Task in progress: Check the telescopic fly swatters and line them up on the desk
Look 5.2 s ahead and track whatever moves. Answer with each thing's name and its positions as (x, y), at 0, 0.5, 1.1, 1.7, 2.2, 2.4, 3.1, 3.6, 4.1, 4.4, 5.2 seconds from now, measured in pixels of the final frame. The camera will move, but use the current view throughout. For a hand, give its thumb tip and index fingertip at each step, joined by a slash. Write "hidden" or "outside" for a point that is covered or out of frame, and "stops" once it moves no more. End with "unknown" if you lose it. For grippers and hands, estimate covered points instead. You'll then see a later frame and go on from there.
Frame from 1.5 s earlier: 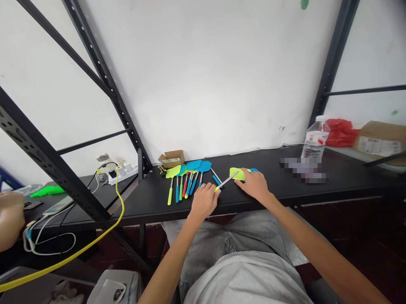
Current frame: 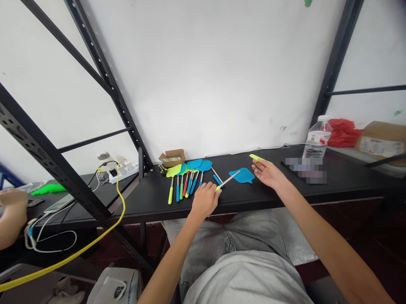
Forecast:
lime green swatter head: (259, 160) (261, 153) (250, 157) (250, 157) (251, 157) (251, 157) (250, 158) (251, 158) (250, 159) stops
right hand: (258, 161)/(258, 160) (250, 163)/(250, 160) (242, 170)/(241, 168) (241, 169)/(240, 168) (241, 169)/(240, 167) (240, 169)/(239, 168) (239, 170)/(238, 167) (233, 176)/(231, 174) (245, 162)/(238, 162) (271, 149)/(260, 150) (264, 151)/(254, 150)

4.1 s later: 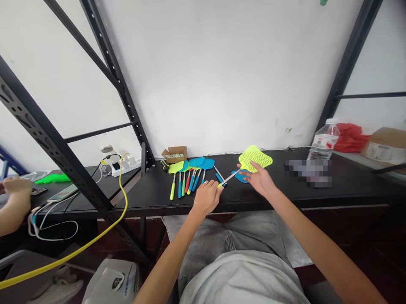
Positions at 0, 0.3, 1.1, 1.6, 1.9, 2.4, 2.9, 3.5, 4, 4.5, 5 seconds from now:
lime green swatter head: (254, 159) (257, 161) (256, 162) (253, 163) (250, 164) (247, 165) (246, 167) (245, 166) (212, 147) (188, 160) (191, 160)
green-grip telescopic handle: (225, 182) (226, 182) (226, 182) (225, 183) (224, 183) (223, 184) (222, 183) (223, 184) (201, 170) (183, 176) (186, 176)
left hand: (222, 187)/(218, 192) (222, 188)/(218, 192) (222, 188)/(218, 192) (222, 188)/(218, 193) (221, 188)/(218, 193) (220, 188)/(217, 193) (220, 187)/(217, 193) (221, 188)/(224, 181) (201, 177)/(206, 170) (185, 180)/(187, 176) (192, 179)/(190, 176)
right hand: (250, 162)/(242, 161) (277, 150)/(265, 150) (269, 152)/(259, 151) (264, 154)/(255, 153) (261, 156)/(252, 153) (256, 158)/(250, 155) (250, 165)/(248, 156) (249, 165)/(248, 157) (243, 171)/(242, 161) (235, 181)/(239, 169) (238, 180)/(240, 174)

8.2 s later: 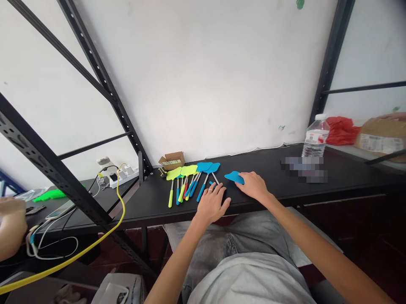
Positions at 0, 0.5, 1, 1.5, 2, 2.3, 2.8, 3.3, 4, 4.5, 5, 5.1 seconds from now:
blue swatter head: (236, 177) (239, 176) (244, 175) (248, 173) (229, 175) stops
metal telescopic rod: (216, 180) (215, 181) (220, 181) (227, 181) (224, 186) (224, 191) (225, 188) (227, 187) (237, 164) (228, 173) stops
blue handle grip: (211, 183) hidden hidden hidden (215, 193) (216, 196) (214, 191) (215, 192) (205, 184) (206, 183) stops
left hand: (229, 199)/(228, 190) (228, 198)/(225, 188) (222, 196)/(224, 190) (216, 195)/(224, 191) (215, 197)/(223, 190) (217, 201)/(224, 191) (216, 195)/(219, 186) (217, 194)/(220, 187) (208, 182)/(209, 180) (208, 183)/(207, 179) unknown
right hand: (237, 181)/(239, 176) (232, 184)/(233, 175) (235, 181)/(236, 175) (233, 184)/(230, 177) (233, 184)/(228, 178) (232, 187)/(227, 183) (234, 181)/(234, 185) (235, 178)/(238, 184) (245, 167)/(242, 172) (237, 173)/(236, 179) stops

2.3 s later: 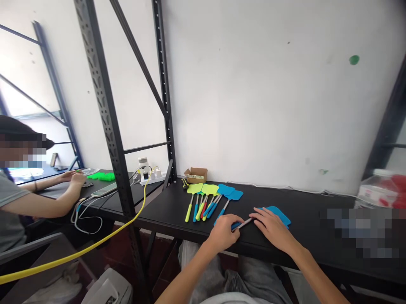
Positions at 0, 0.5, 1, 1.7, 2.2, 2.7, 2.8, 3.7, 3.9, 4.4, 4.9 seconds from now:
metal telescopic rod: (245, 223) (247, 220) (249, 220) (264, 198) (253, 204) (252, 205) (252, 205) (253, 207) (251, 209) stops
blue handle grip: (235, 225) (234, 219) (234, 221) (227, 208) (228, 207) (229, 204) (229, 204) (228, 206) stops
left hand: (237, 231)/(246, 223) (237, 225)/(241, 216) (238, 224)/(241, 217) (232, 208)/(232, 205) (231, 208)/(230, 204) unknown
right hand: (255, 221)/(250, 215) (259, 216)/(258, 220) (261, 212)/(263, 221) (274, 204)/(269, 208) (264, 208)/(261, 214) (264, 209)/(261, 214) (264, 209)/(260, 214) (266, 209)/(263, 217) (264, 211)/(262, 220) (265, 214)/(262, 221) (265, 215)/(263, 220)

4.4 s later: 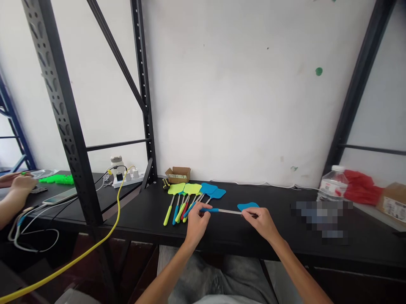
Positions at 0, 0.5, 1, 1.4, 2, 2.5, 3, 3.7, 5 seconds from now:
left hand: (207, 213)/(212, 209) (209, 215)/(213, 209) (221, 219)/(222, 214) (215, 212)/(217, 208) (211, 215)/(215, 208) (216, 217)/(219, 211) (221, 216)/(222, 215) stops
right hand: (245, 211)/(242, 218) (245, 212)/(243, 217) (242, 215)/(242, 221) (247, 209)/(244, 202) (247, 207)/(243, 206) (242, 212)/(239, 215) (238, 216)/(237, 218) (236, 217)/(234, 224) (248, 212)/(251, 204)

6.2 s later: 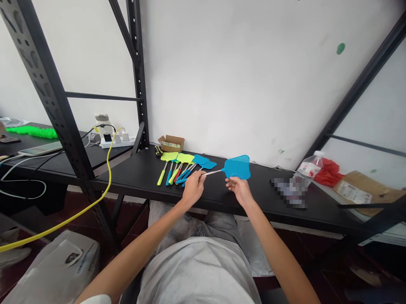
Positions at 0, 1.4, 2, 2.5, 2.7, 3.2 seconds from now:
left hand: (204, 176)/(207, 175) (208, 179)/(211, 178) (205, 178)/(209, 176) (205, 179)/(209, 177) (207, 179)/(209, 178) (210, 185)/(212, 177)
right hand: (230, 177)/(229, 179) (231, 174)/(226, 178) (227, 176)/(220, 182) (225, 178)/(218, 183) (225, 176)/(219, 182) (236, 171)/(231, 177)

